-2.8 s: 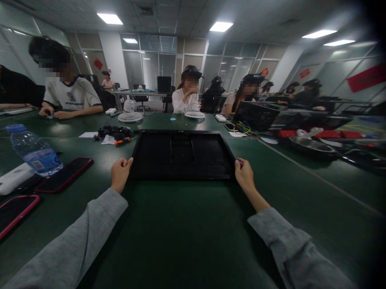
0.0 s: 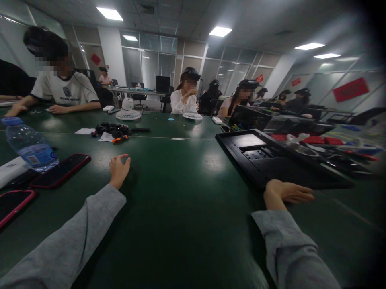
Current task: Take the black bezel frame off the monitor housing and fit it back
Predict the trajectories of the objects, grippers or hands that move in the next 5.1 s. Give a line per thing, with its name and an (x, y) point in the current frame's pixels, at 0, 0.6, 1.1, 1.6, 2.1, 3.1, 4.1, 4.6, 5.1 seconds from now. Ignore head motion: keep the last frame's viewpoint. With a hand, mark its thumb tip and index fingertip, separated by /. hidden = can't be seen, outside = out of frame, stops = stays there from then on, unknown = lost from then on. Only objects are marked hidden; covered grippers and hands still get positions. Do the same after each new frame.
black monitor bezel frame: (271, 157) (253, 134) (188, 140) (180, 152) (181, 159) (180, 158) (185, 134) (187, 129) (186, 143)
left hand: (129, 158)/(127, 156) (129, 158)/(127, 156) (129, 153)/(124, 149) (132, 158)/(133, 159) (135, 164)/(133, 160) (153, 176)/(148, 171) (145, 162)/(141, 162) (143, 160)/(140, 160) (148, 166)/(142, 163)
right hand: (262, 165)/(276, 152) (252, 158)/(268, 147) (241, 157)/(259, 147) (228, 166)/(226, 162) (229, 169)/(230, 166) (230, 170)/(227, 164) unknown

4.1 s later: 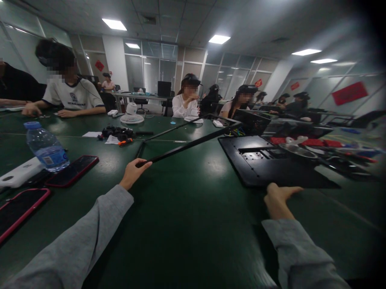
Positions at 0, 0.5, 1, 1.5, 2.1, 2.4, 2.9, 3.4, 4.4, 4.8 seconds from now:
black monitor bezel frame: (188, 136) (190, 132) (189, 145) (189, 152) (187, 156) (189, 157) (190, 158) (190, 158) (187, 156) (187, 156)
left hand: (151, 163)/(147, 163) (150, 161)/(146, 161) (154, 167)/(149, 164) (155, 170)/(150, 165) (148, 162)/(142, 154) (139, 161)/(138, 156) stops

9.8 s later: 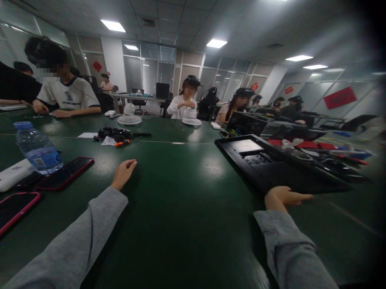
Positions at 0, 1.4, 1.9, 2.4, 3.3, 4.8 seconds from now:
black monitor bezel frame: (270, 162) (183, 158) (182, 165) (183, 165) (185, 163) (193, 131)
black monitor housing: (270, 164) (283, 168) (283, 168) (283, 168) (283, 168) hidden
right hand: (281, 183)/(308, 182) (229, 167)/(233, 159) (229, 170)/(230, 165) (230, 174)/(229, 165) (233, 170)/(231, 165) unknown

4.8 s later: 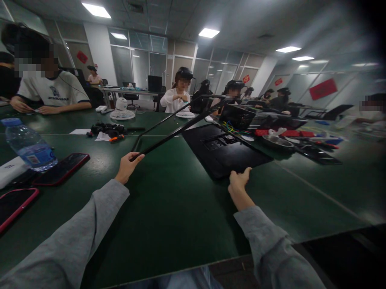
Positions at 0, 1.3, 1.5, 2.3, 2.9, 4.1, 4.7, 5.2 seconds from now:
black monitor bezel frame: (186, 123) (184, 144) (183, 145) (181, 149) stops
left hand: (145, 155)/(141, 154) (150, 158)/(146, 155) (149, 159)/(146, 155) (153, 171)/(149, 166) (138, 157)/(135, 154) (142, 155)/(137, 148) unknown

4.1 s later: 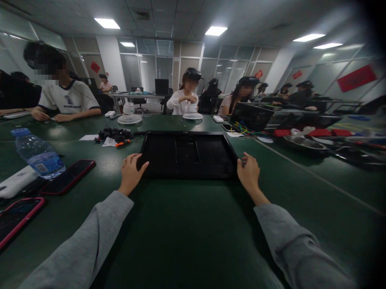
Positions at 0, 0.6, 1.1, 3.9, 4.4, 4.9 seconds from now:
black monitor bezel frame: (186, 154) (186, 155) (185, 156) (201, 138) (183, 155) (184, 160)
black monitor housing: (186, 156) (186, 157) (185, 158) (282, 160) stops
right hand: (238, 160)/(243, 153) (235, 167)/(235, 161) (230, 162)/(229, 153) (251, 155)/(264, 144) (231, 166)/(231, 157) (234, 169)/(231, 160)

